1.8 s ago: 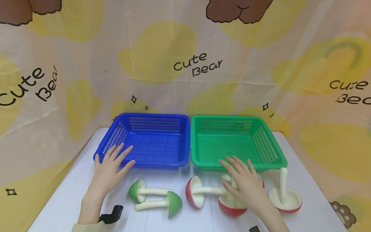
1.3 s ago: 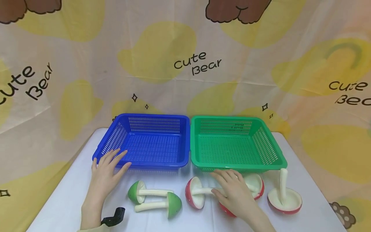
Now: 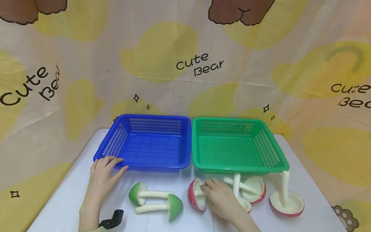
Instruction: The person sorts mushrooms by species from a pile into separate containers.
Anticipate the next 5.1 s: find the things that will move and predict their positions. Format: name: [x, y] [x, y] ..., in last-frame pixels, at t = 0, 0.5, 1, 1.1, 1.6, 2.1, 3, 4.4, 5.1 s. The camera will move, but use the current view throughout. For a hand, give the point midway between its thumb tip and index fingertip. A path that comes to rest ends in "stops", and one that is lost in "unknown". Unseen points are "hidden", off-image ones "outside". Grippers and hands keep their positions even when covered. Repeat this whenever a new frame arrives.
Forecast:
red-capped toy mushroom: [198, 194] [198, 194] [194, 188] [192, 185] [179, 167] [167, 152] [155, 149] [157, 155] [156, 155]
right hand: [206, 192] [206, 191] [202, 185] [200, 182] [186, 165] [173, 151] [160, 149] [162, 153] [169, 155]

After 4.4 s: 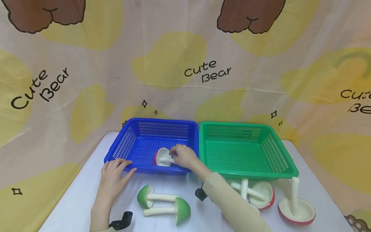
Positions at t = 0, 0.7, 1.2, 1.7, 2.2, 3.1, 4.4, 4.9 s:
red-capped toy mushroom: [245, 198] [245, 198] [245, 198] [245, 198] [245, 198] [240, 206] [231, 202] [216, 190]
right hand: [170, 156] [177, 157] [192, 165] [216, 174] [235, 184] [241, 187] [229, 185] [213, 175]

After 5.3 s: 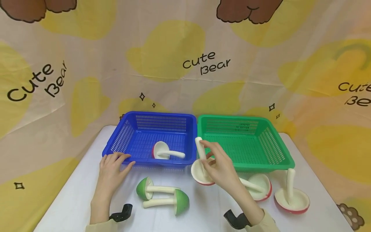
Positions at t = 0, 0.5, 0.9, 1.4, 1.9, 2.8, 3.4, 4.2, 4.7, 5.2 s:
red-capped toy mushroom: [203, 167] [187, 149] [180, 139] [177, 137] [177, 142] [180, 147] stops
right hand: [198, 152] [183, 136] [176, 126] [173, 125] [172, 130] [177, 137] [189, 144] [220, 167] [237, 176] [250, 183]

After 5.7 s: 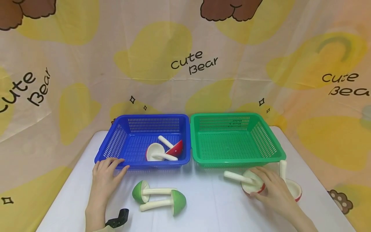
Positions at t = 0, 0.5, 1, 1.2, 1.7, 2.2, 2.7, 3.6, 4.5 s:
red-capped toy mushroom: [250, 181] [250, 181] [249, 181] [249, 181] [246, 180] [241, 178] [233, 171] [204, 141] [176, 127]
right hand: [249, 183] [252, 183] [249, 183] [248, 183] [246, 182] [242, 180] [235, 173] [206, 143] [175, 125]

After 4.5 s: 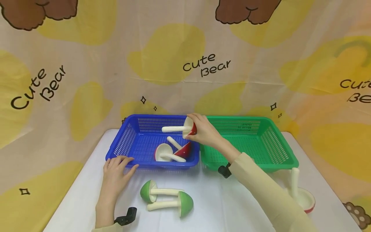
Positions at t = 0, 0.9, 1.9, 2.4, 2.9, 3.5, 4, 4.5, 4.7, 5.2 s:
red-capped toy mushroom: [185, 128] [180, 133] [181, 137] stops
right hand: [184, 126] [177, 131] [181, 132] [188, 136] [202, 145] [228, 156] [245, 164] [265, 170] [273, 172] [290, 176]

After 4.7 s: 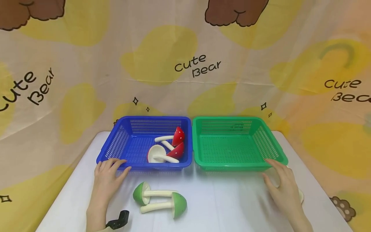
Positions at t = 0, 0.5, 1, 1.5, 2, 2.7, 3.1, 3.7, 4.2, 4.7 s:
red-capped toy mushroom: [300, 196] [300, 196] [284, 191] [285, 189] [285, 186] [277, 172] [262, 163] [229, 147] [202, 137] [176, 131]
right hand: [263, 169] [279, 172] [283, 175] [284, 174] [286, 171] [279, 157] [264, 147] [230, 130] [197, 122] [168, 118]

